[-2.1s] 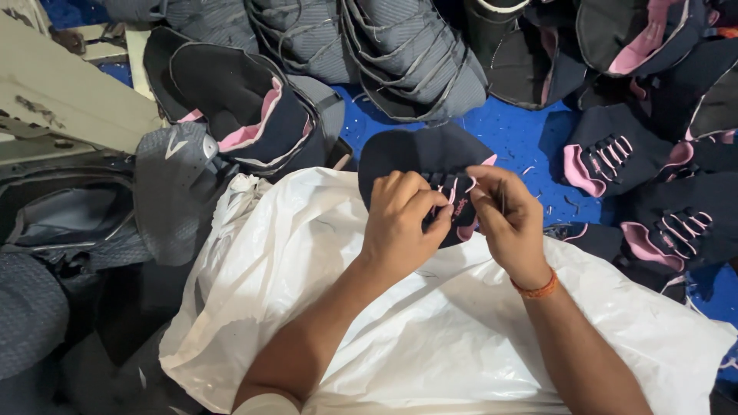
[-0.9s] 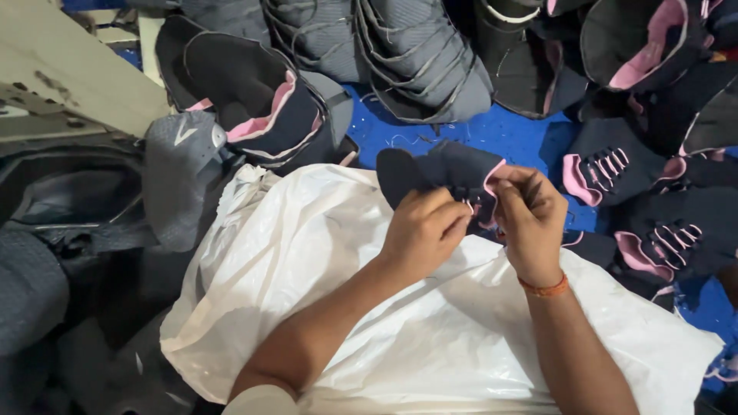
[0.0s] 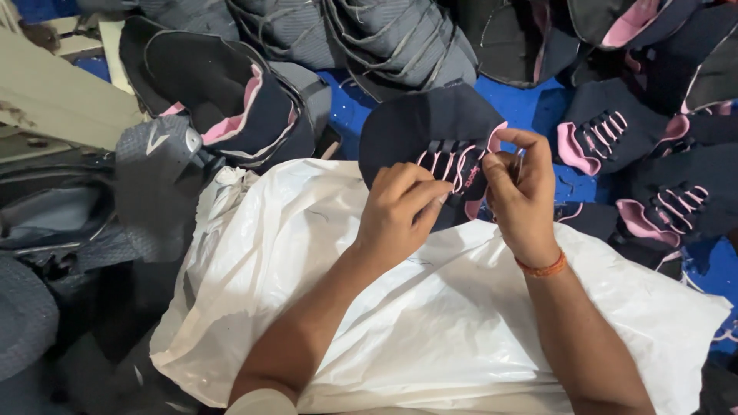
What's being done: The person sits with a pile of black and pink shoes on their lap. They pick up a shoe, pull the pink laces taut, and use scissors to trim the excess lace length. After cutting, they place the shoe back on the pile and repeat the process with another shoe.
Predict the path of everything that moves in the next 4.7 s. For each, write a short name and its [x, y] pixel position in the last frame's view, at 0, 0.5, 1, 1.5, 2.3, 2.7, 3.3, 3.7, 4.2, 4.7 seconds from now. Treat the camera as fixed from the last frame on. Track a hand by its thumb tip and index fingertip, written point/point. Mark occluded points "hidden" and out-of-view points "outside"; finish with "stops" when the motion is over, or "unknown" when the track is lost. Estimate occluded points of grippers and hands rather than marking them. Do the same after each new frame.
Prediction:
navy shoe upper with pink laces: [432, 144] [439, 144] [452, 138] [438, 146] [455, 157] [445, 148] [441, 154] stops
red-handled thread snip scissors: [518, 168] [526, 170] [541, 157] [528, 164] [543, 162] [541, 162] [535, 158] [542, 157] [537, 164] [541, 165]
left hand: [442, 198]/[447, 190] [451, 207]/[454, 192] [452, 211]/[455, 202] [453, 221]/[454, 214] [464, 221]/[453, 212] [451, 204]/[454, 186] [422, 189]/[443, 170] [432, 201]/[436, 183] [435, 187]/[434, 176] [408, 172]/[402, 173]
right hand: [487, 158]/[500, 137] [494, 159]/[502, 142] [513, 145]/[518, 141] [500, 153]/[500, 146] [505, 156]/[524, 139] [502, 155]/[514, 144] [505, 152]/[517, 145] [512, 151]/[524, 143] [501, 156]/[512, 147] [502, 153]/[515, 144]

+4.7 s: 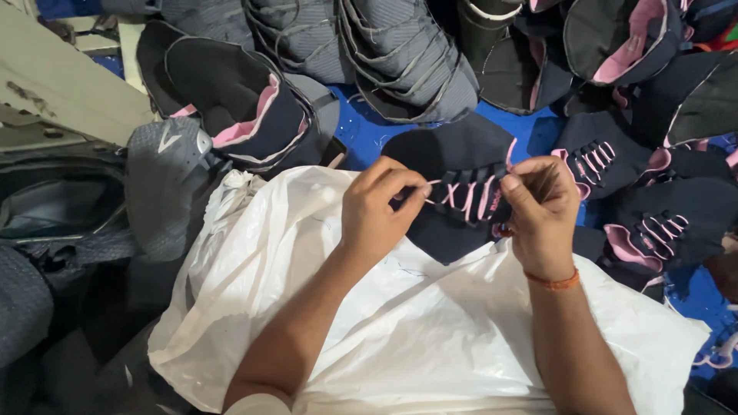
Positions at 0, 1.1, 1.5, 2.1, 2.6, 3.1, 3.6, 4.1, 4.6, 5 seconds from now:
navy shoe upper with pink laces: [452, 179] [438, 168] [438, 174] [433, 169] [440, 172] [437, 200] [442, 191] [457, 161] [437, 165] [443, 161]
red-handled thread snip scissors: [544, 191] [528, 195] [507, 194] [498, 193] [512, 197] [522, 194] [531, 190] [547, 189] [520, 198] [526, 192]
left hand: [418, 189]/[414, 190] [450, 206]/[439, 197] [421, 190]/[413, 187] [424, 191]/[413, 192] [443, 201]/[454, 169] [432, 194]/[405, 144] [420, 174]/[393, 142] [445, 211]/[448, 189] [453, 208]/[445, 173] [442, 200]/[440, 172]
right hand: [507, 177]/[521, 170] [495, 183]/[505, 177] [479, 183]/[487, 177] [469, 184]/[478, 177] [481, 183]/[488, 178] [500, 185]/[499, 175] [495, 182]/[513, 167] [512, 171]/[537, 159] [487, 182]/[508, 168] [502, 175]/[520, 161]

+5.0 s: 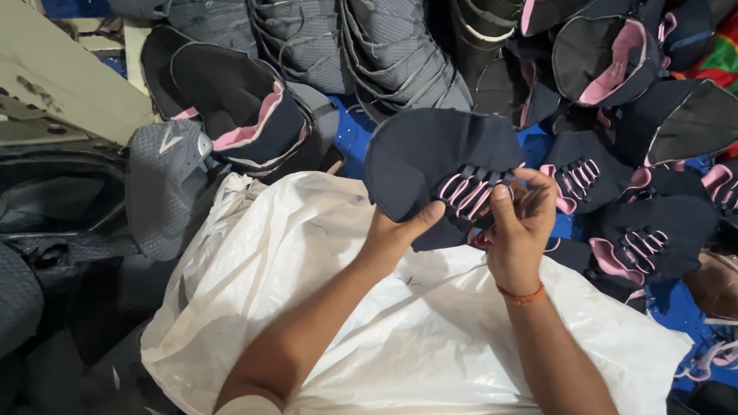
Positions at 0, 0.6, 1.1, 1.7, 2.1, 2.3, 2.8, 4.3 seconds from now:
navy shoe upper with pink laces: [444, 173] [431, 170] [401, 154] [446, 206] [439, 211] [471, 177] [459, 189] [424, 145]
red-handled thread snip scissors: [521, 204] [506, 206] [546, 194] [549, 197] [551, 199] [553, 200] hidden [572, 177]
left hand: [442, 209]/[441, 183] [428, 211]/[429, 176] [380, 168]/[383, 144] [418, 204]/[423, 182] [424, 197]/[428, 177] [405, 170]/[412, 148] [424, 223]/[435, 183] [419, 191]/[434, 165]
right hand: [499, 188]/[515, 175] [481, 194]/[498, 181] [526, 178]/[534, 160] [487, 227]/[474, 178] [469, 222]/[458, 201] [547, 182]/[519, 159] [507, 201]/[476, 171] [578, 165]/[559, 172]

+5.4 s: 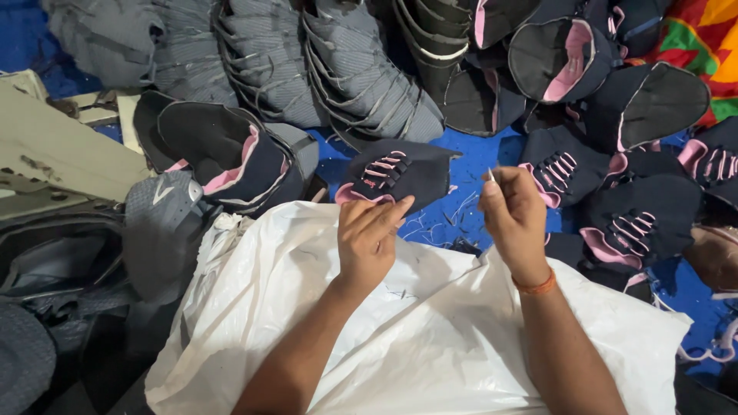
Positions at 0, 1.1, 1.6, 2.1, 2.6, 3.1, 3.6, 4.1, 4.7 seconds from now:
navy shoe upper with pink laces: [560, 60] [560, 60] [560, 60] [550, 37] [521, 84] [420, 211] [436, 209] [432, 214] [452, 171]
red-handled thread snip scissors: [494, 182] hidden hidden [513, 92] [578, 48] [511, 182] [503, 215] [507, 228] [520, 219]
left hand: [396, 219]/[409, 197] [405, 224]/[411, 214] [405, 233]/[419, 225] [392, 241]/[394, 236] [385, 220]/[388, 211] [360, 202]/[385, 196] [396, 219]/[403, 208] [393, 220]/[401, 207] [410, 216]/[401, 183]

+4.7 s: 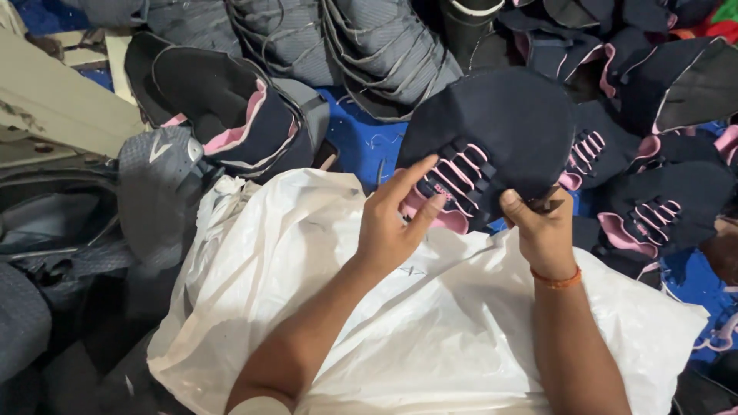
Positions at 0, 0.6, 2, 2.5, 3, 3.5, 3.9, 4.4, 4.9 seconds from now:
navy shoe upper with pink laces: [487, 150] [462, 144] [473, 158] [474, 147] [461, 147] [470, 156] [465, 164] [460, 164] [458, 161]
red-handled thread snip scissors: [547, 203] [521, 178] [454, 202] [451, 198] [448, 200] [450, 207] stops
left hand: [436, 194]/[431, 158] [414, 179]/[412, 149] [426, 191]/[425, 158] [423, 187]/[419, 155] [416, 183]/[413, 151] [424, 191]/[423, 167] [424, 194]/[425, 169] [422, 193]/[423, 168] [420, 192]/[420, 164]
right hand: [508, 192]/[510, 195] [506, 188]/[526, 172] [446, 221]/[461, 197] [444, 213]/[464, 190] [444, 214]/[461, 193] [446, 223]/[467, 203] [448, 221]/[461, 208] [458, 213]/[463, 205] [442, 227]/[463, 205]

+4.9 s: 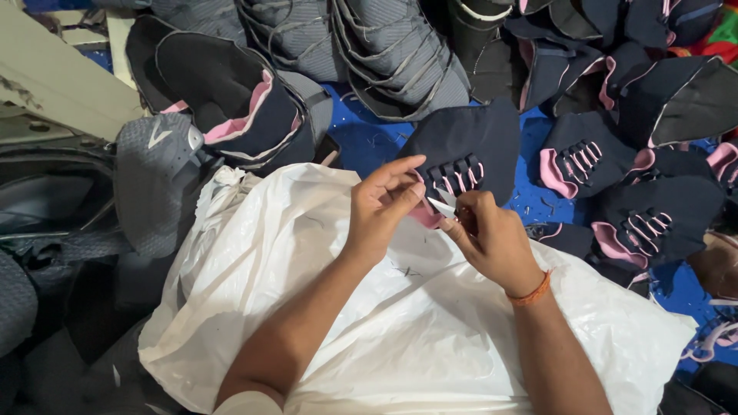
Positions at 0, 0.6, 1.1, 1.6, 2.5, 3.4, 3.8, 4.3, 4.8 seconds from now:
navy shoe upper with pink laces: [461, 158] [461, 156] [462, 158] [460, 158] [459, 177] [454, 191] [451, 186] [427, 162] [457, 156]
red-handled thread snip scissors: [447, 209] [445, 205] [446, 207] [447, 208] [463, 198] [444, 211] [476, 186] [511, 184] [530, 186]
left hand: [420, 188]/[421, 160] [417, 187]/[418, 161] [420, 187]/[421, 162] [418, 186]/[420, 161] [424, 194]/[418, 157] [415, 184]/[423, 167] [402, 169]/[409, 156] [380, 157]/[383, 144] [427, 192]/[419, 148]
right hand: [440, 224]/[463, 203] [444, 219]/[463, 201] [443, 222]/[463, 204] [442, 224]/[463, 205] [454, 215]/[478, 199] [438, 227]/[461, 206] [464, 208]/[483, 197] [476, 188]/[498, 182] [496, 184]/[504, 200]

